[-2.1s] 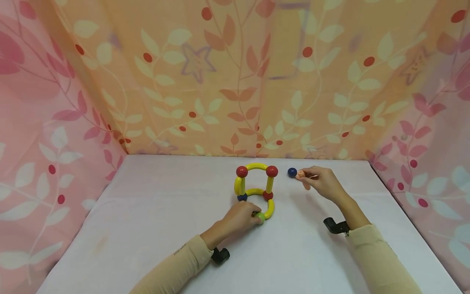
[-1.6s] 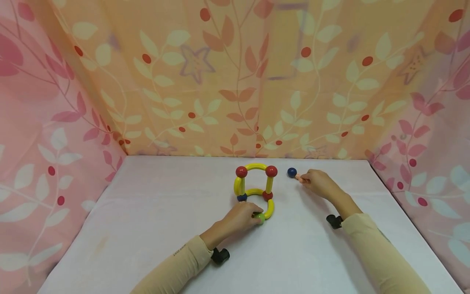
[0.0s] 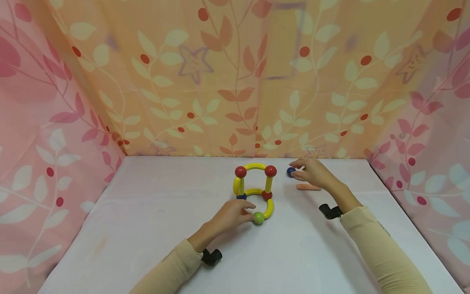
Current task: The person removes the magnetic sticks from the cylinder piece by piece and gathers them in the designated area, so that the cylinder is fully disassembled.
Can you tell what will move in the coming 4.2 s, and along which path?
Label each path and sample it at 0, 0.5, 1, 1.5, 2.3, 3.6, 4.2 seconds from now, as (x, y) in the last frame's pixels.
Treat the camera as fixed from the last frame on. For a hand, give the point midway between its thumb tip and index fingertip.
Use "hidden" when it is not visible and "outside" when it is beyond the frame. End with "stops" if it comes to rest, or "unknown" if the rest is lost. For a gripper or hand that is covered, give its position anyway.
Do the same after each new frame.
curved yellow magnetic stick: (236, 186) (236, 186) (236, 184) (236, 184) (233, 185) (198, 178) (175, 173)
left hand: (255, 215) (230, 193) (236, 185) (237, 187) (234, 184) (198, 175) (173, 171)
right hand: (291, 171) (273, 160) (247, 168) (238, 174) stops

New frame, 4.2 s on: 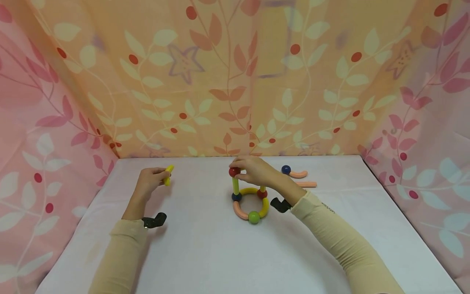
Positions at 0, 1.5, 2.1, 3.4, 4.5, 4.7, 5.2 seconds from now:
curved yellow magnetic stick: (168, 175) (160, 190) hidden (158, 190) stops
left hand: (167, 173) (157, 188) (176, 173) (237, 169) stops
right hand: (231, 174) (231, 175) (232, 174) (240, 169) (244, 172) stops

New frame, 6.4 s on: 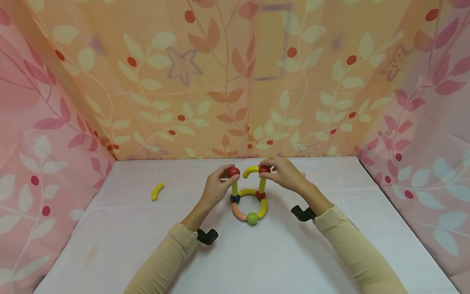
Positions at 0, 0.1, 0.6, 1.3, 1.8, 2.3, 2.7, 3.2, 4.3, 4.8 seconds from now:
curved yellow magnetic stick: (251, 169) (251, 169) (252, 170) (257, 172) (252, 174) (251, 180) (249, 184) (251, 185) (227, 197) (200, 192)
left hand: (237, 171) (236, 171) (235, 173) (225, 166) (232, 173) (251, 186) (250, 185) (252, 187) (227, 199) (198, 192)

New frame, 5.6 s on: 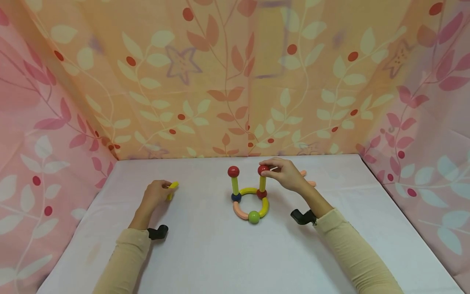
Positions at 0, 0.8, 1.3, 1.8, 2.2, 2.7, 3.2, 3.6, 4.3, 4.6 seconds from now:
left hand: (170, 189) (167, 189) (177, 184) (203, 177) (214, 174) (224, 178) (230, 181) (231, 181) (237, 180) (237, 180)
right hand: (260, 170) (260, 170) (260, 170) (261, 170) (261, 170) (259, 169) (258, 169) (258, 167) (238, 165) (231, 172)

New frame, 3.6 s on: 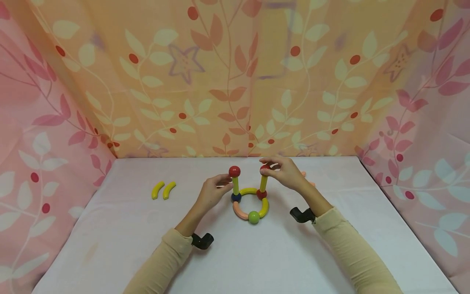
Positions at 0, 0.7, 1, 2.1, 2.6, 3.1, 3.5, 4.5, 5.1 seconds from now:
red magnetic ball: (234, 171) (234, 171) (236, 172) (235, 158) (254, 141) (280, 145) (291, 153) (296, 166) (298, 169)
right hand: (259, 167) (240, 165) (232, 172) (230, 159) (251, 141) (276, 144) (287, 152) (293, 166) (297, 163)

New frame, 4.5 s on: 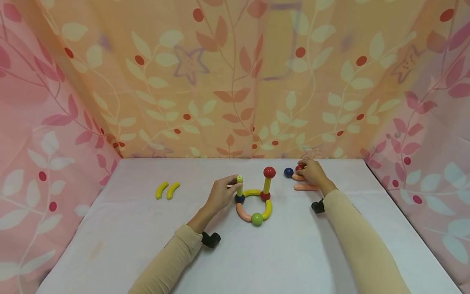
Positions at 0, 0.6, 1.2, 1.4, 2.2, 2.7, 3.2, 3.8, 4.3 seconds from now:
left hand: (241, 183) (242, 182) (241, 182) (241, 183) (241, 184) (240, 188) (240, 193) (242, 198) (241, 199)
right hand: (298, 168) (301, 165) (293, 156) (285, 154) (245, 160) (237, 173) (237, 180) stops

